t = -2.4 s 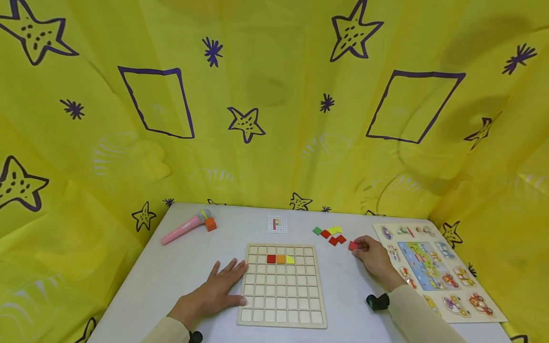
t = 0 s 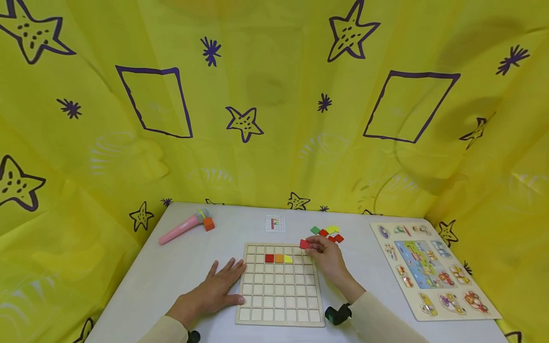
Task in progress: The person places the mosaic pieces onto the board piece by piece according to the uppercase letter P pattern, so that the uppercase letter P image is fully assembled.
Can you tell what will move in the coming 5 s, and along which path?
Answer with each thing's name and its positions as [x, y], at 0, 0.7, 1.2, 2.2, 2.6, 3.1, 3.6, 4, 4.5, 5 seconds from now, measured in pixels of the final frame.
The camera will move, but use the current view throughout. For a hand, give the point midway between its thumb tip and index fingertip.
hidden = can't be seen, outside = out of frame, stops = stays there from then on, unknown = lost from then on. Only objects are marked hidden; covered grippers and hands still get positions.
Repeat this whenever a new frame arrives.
red square mosaic tile: [305, 244] [282, 255] [273, 263] [270, 268] stops
right hand: [310, 247] [287, 258] [278, 266] [274, 269] [274, 269] [273, 270] [275, 267] [288, 253] [318, 237] [337, 235]

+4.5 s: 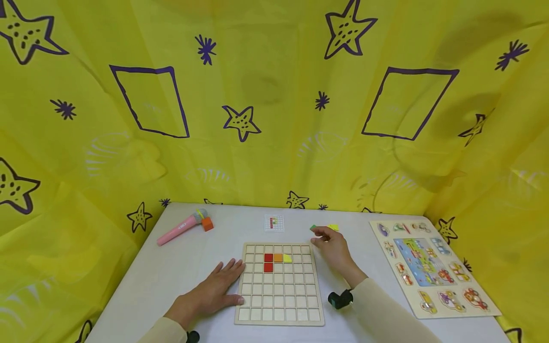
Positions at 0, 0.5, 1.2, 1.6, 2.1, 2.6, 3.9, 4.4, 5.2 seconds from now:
red square mosaic tile: hidden hidden [337, 237] [337, 240] [340, 245] [341, 248] [341, 249] [343, 247] [345, 244]
right hand: [317, 236] [336, 234] [341, 237] [340, 239] [342, 246] [346, 249] [348, 251] [349, 249] [351, 246]

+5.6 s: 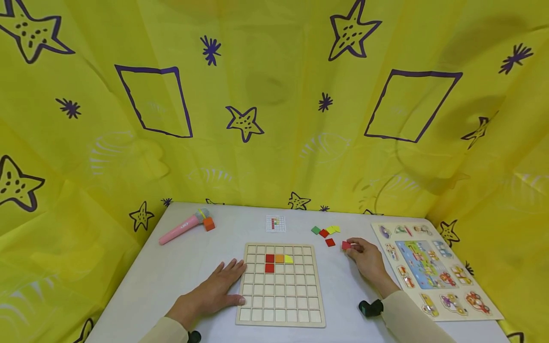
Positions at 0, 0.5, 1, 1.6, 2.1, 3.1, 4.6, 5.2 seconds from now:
red square mosaic tile: [346, 246] [343, 245] [335, 245] [323, 246] [310, 250] [283, 264] [270, 277] [270, 278]
right hand: [352, 248] [349, 248] [342, 247] [329, 248] [316, 253] [289, 266] [275, 280] [274, 280]

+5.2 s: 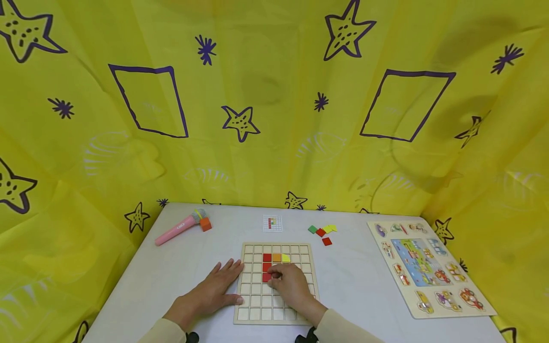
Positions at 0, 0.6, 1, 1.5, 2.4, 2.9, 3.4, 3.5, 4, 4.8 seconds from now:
right hand: [271, 280] [271, 278] [276, 272] [303, 249] [330, 240] [329, 243] [329, 246] [329, 246] [334, 247] [333, 250]

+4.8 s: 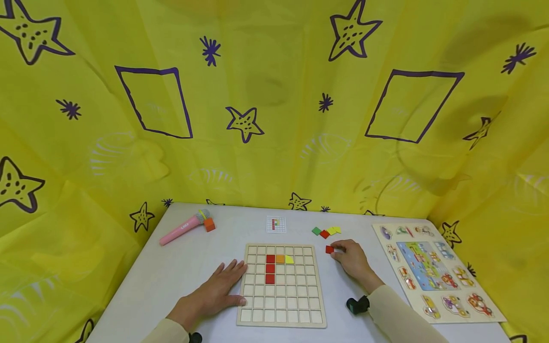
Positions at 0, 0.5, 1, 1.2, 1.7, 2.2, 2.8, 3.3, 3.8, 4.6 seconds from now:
red square mosaic tile: [329, 250] [332, 245] [335, 244] [335, 244] [332, 244] [330, 245] [328, 247] [325, 247] [320, 249] [311, 254]
right hand: [337, 252] [338, 247] [341, 246] [341, 246] [338, 247] [337, 248] [335, 248] [331, 249] [326, 251] [317, 256]

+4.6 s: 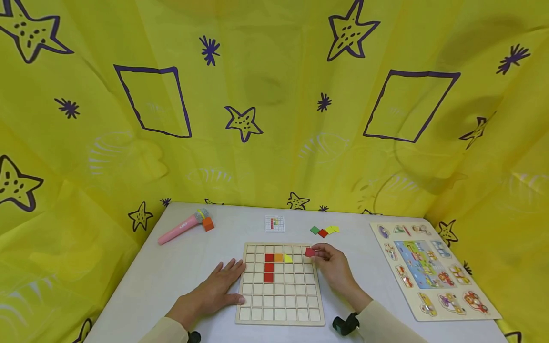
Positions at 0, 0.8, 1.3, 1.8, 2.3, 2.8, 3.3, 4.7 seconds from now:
red square mosaic tile: [310, 252] [285, 268] [275, 281] [271, 286] stops
right hand: [316, 254] [290, 270] [278, 285] [275, 290] [273, 291] [273, 292] [273, 291] [329, 238]

